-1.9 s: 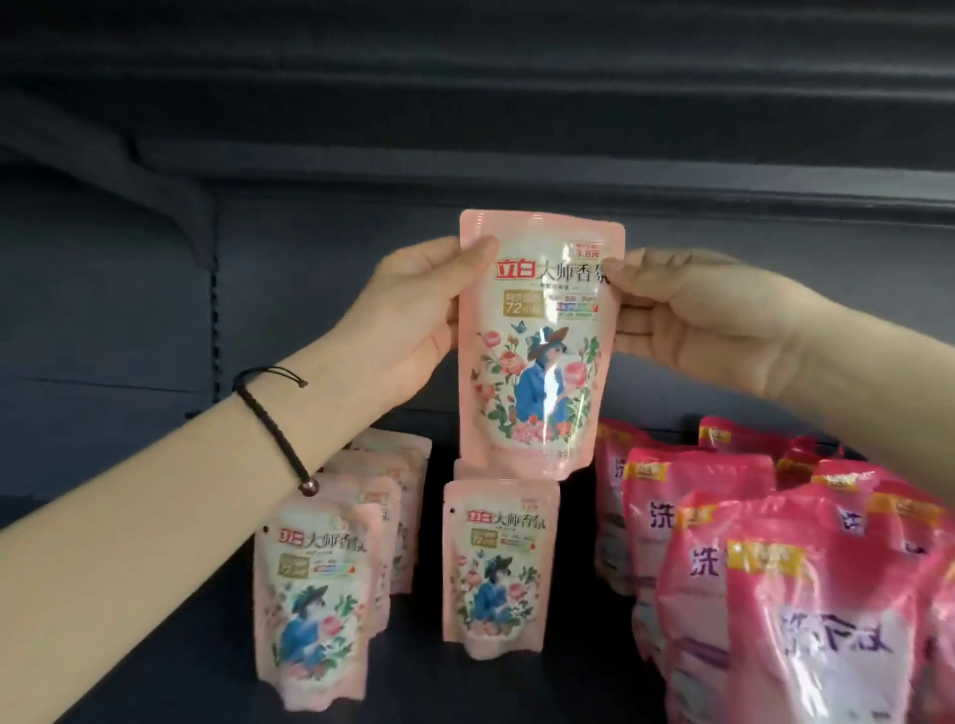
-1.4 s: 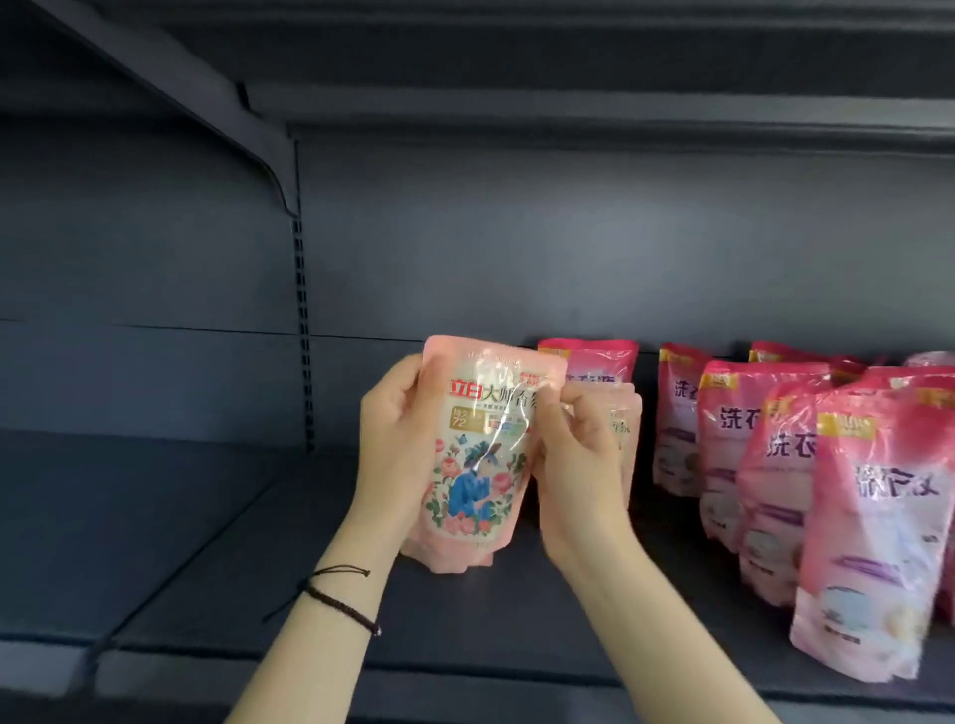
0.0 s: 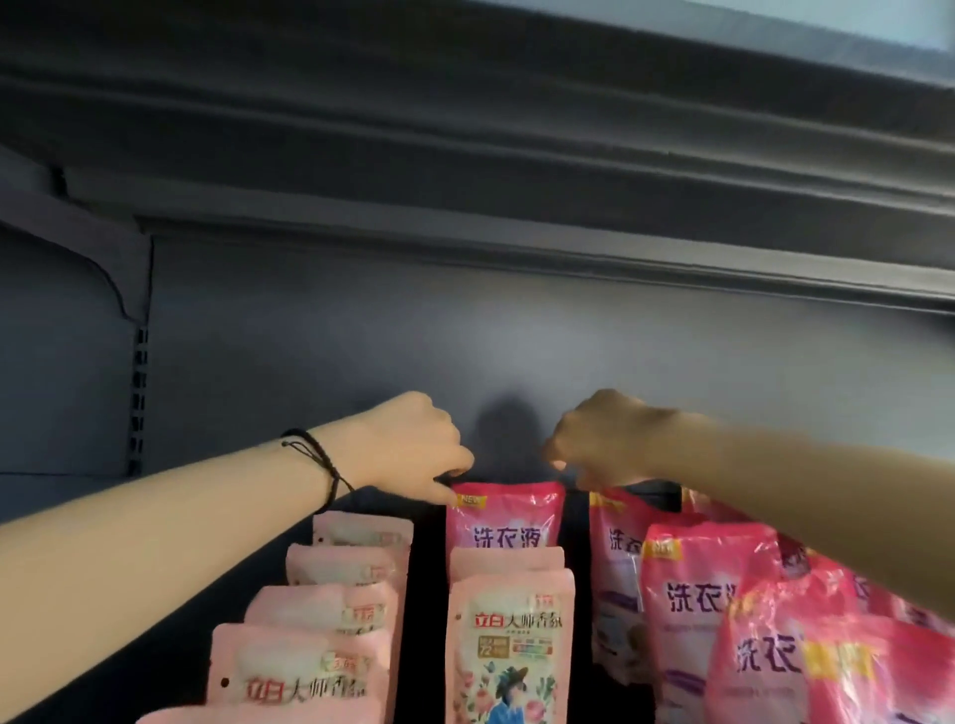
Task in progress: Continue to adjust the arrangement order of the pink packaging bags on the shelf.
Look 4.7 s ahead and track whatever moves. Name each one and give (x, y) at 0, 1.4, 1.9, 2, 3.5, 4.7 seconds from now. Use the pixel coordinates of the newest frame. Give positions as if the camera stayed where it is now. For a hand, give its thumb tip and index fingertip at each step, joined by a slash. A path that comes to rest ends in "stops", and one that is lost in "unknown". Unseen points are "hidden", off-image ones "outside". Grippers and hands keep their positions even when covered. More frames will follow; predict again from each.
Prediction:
hot pink baby detergent pouch: (506, 525) (689, 582) outside outside outside outside
left hand: (467, 500)/(458, 465) (561, 302)/(563, 347) outside outside outside/(830, 701) outside/(827, 708)
right hand: (567, 465)/(548, 456) (780, 404)/(764, 450) outside outside outside/(947, 660) outside/(936, 723)

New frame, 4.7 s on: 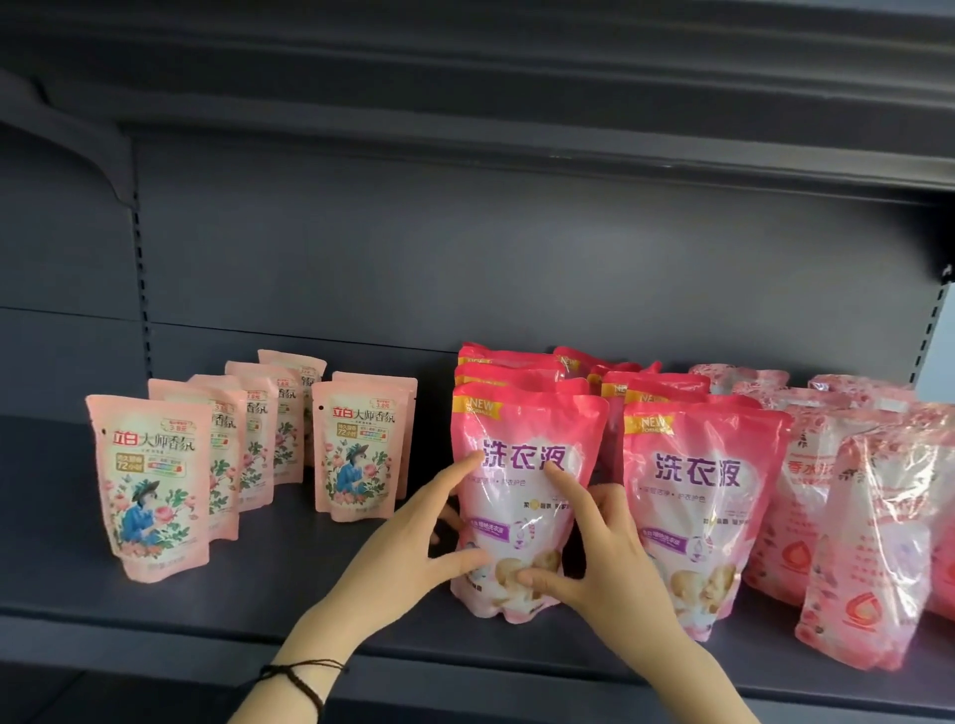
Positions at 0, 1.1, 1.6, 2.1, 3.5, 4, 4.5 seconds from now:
small pale pink illustrated pouch: (152, 485) (152, 485) (152, 485) (125, 486) (327, 483) (334, 485) (339, 465)
small pale pink illustrated pouch: (222, 460) (222, 460) (170, 392) (149, 396) hidden hidden hidden
hot pink baby detergent pouch: (519, 500) (565, 492) stops
left hand: (493, 556)/(476, 451) (147, 379)/(163, 374) (130, 382)/(136, 388) (104, 399)/(122, 382) (301, 402)/(298, 392) (315, 532)/(295, 417) (324, 511)/(290, 402)
right hand: (510, 582)/(547, 467) (198, 385)/(208, 382) (205, 392)/(196, 385) (166, 385)/(188, 391) (382, 410)/(372, 404) (330, 538)/(348, 434) (333, 526)/(345, 421)

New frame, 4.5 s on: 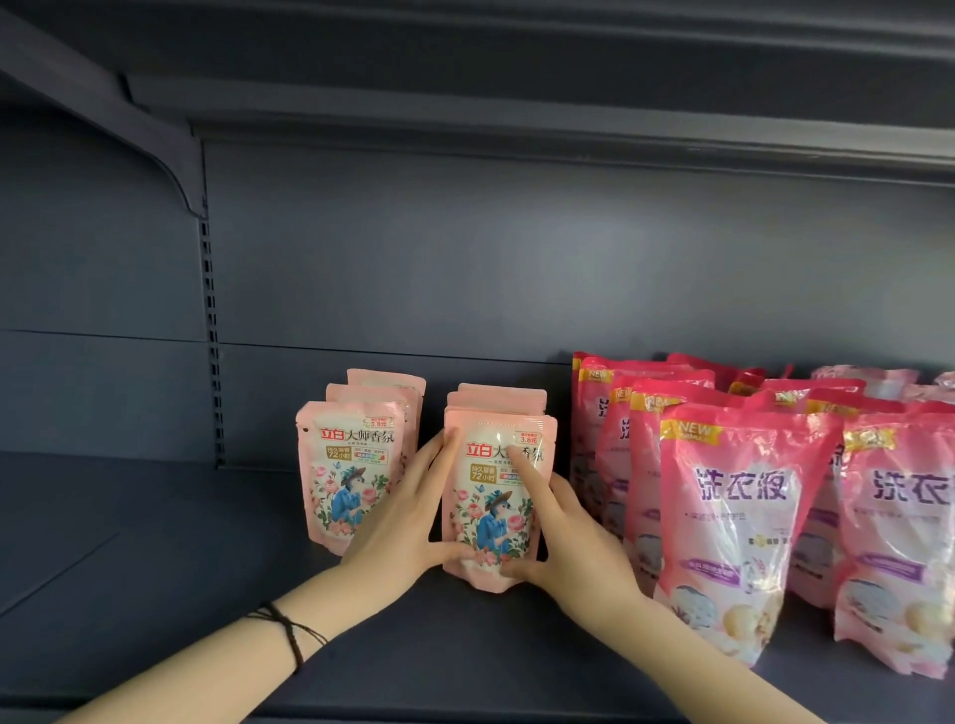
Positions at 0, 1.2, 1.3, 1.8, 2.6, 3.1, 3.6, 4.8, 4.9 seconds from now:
pair of small pale pink illustrated pouches: (348, 476) (348, 476) (348, 476) (348, 476) (348, 476) (348, 476) (353, 476) (354, 460) (346, 455)
left hand: (478, 549)/(449, 429) (479, 357)/(486, 351) (489, 374)/(498, 368) (493, 377)/(487, 378) (485, 373)/(481, 375) (343, 366)/(357, 370) (320, 407)/(320, 389) (322, 391)/(323, 388) (312, 382)/(313, 377)
right hand: (495, 566)/(513, 448) (537, 369)/(541, 367) (539, 378)/(544, 375) (539, 374)/(544, 374) (521, 375)/(525, 376) (433, 360)/(433, 354) (387, 413)/(404, 393) (379, 403)/(387, 395) (373, 392)/(381, 389)

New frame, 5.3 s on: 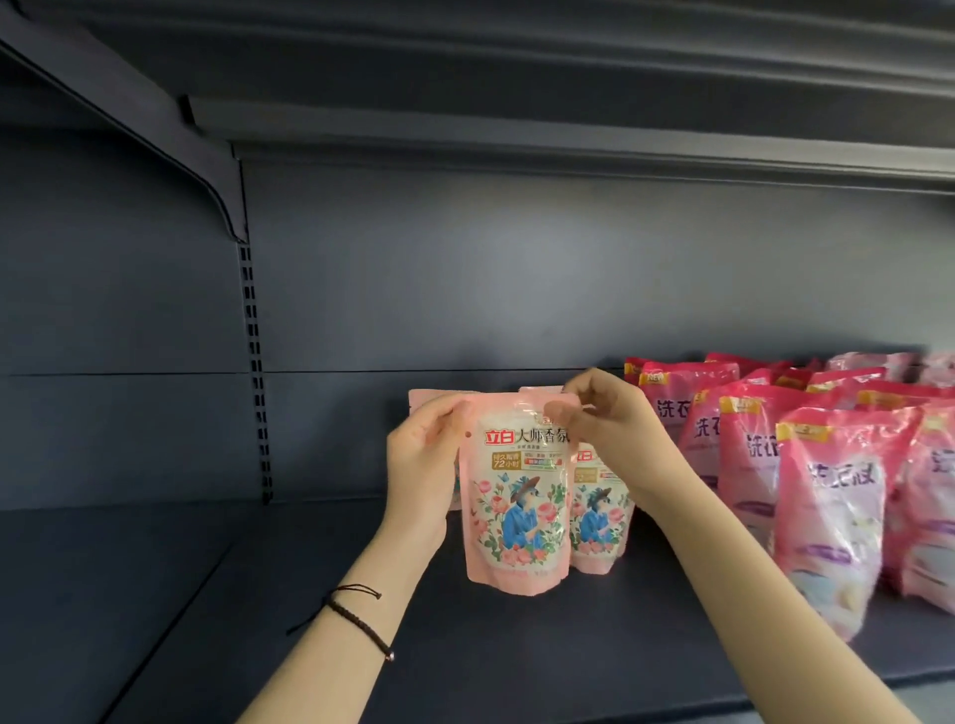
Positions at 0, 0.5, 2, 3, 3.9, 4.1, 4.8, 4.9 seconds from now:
pair of small pale pink illustrated pouches: (516, 493) (624, 535) (627, 510) (627, 510) hidden hidden hidden hidden
small pale pink illustrated pouch: (430, 400) (430, 400) (430, 400) (452, 428) (651, 515) (656, 545) (631, 541) (624, 539)
left hand: (469, 407)/(478, 398) (575, 455)/(579, 441) (521, 491)/(531, 427) (423, 377)/(414, 386) (613, 426)/(622, 444) (616, 471)/(626, 479) (610, 539)/(575, 492) (603, 539)/(573, 494)
right hand: (548, 405)/(559, 410) (654, 456)/(660, 459) (616, 419)/(612, 402) (490, 382)/(496, 381) (721, 454)/(696, 472) (711, 491)/(687, 502) (680, 538)/(678, 484) (678, 536)/(672, 483)

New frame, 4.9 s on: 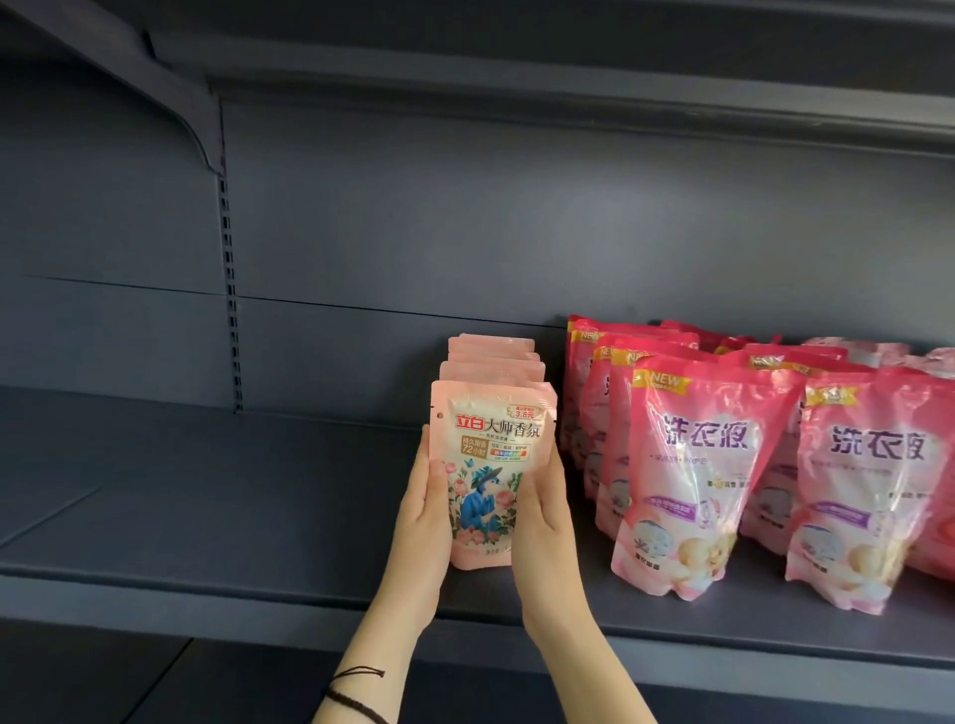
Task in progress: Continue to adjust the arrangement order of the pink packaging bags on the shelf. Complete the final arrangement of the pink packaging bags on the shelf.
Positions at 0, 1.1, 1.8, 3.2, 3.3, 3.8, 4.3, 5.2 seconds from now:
hot pink baby detergent pouch: (697, 475) (697, 475) (697, 475) (664, 484) (623, 466) stops
hot pink baby detergent pouch: hidden hidden hidden hidden hidden (770, 333) (718, 346) (781, 321)
left hand: (447, 461)/(441, 422) (428, 491)/(415, 467) (654, 510)/(618, 486) (670, 358)/(659, 375) (692, 342)/(674, 357) (753, 295)/(744, 295) (685, 337)/(672, 334) (720, 319)/(721, 312)
right hand: (523, 472)/(538, 425) (528, 521)/(529, 529) (758, 533)/(781, 561) (789, 382)/(791, 393) (807, 358)/(805, 373) (822, 311)/(810, 313) (735, 341)/(735, 340) (765, 325)/(763, 322)

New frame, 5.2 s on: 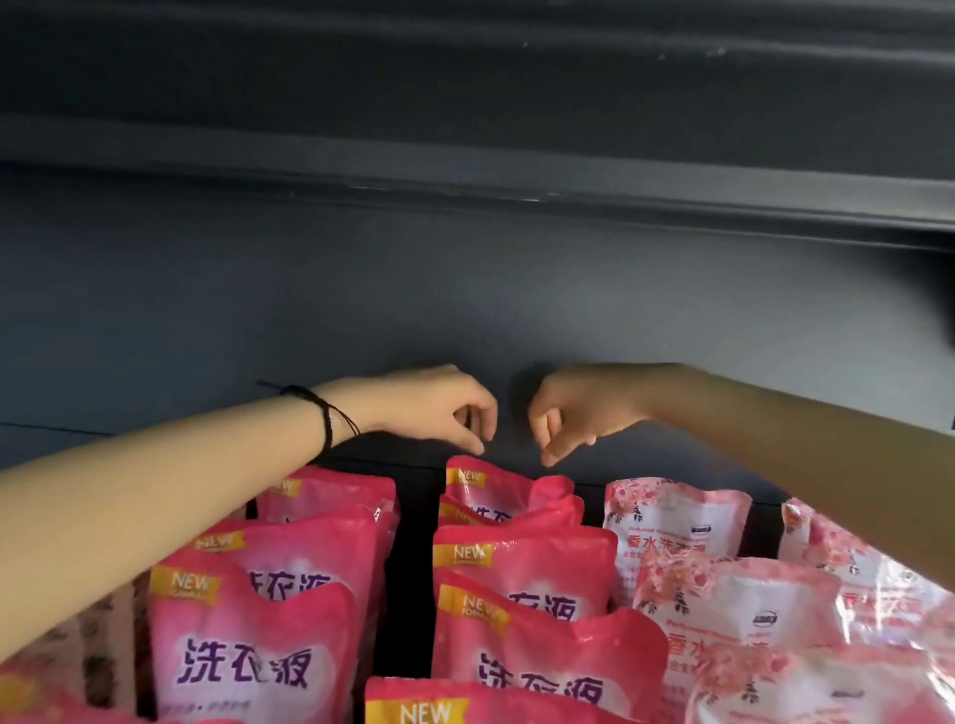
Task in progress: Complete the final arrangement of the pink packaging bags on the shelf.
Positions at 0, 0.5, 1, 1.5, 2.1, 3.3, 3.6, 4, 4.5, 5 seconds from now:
left hand: (483, 452)/(491, 440) (476, 484)/(465, 487) (472, 494)/(467, 496) (483, 662)/(479, 660) outside outside outside outside outside outside
right hand: (540, 463)/(546, 456) (551, 493)/(557, 495) (580, 483)/(584, 496) (586, 687)/(619, 698) outside outside outside outside outside outside

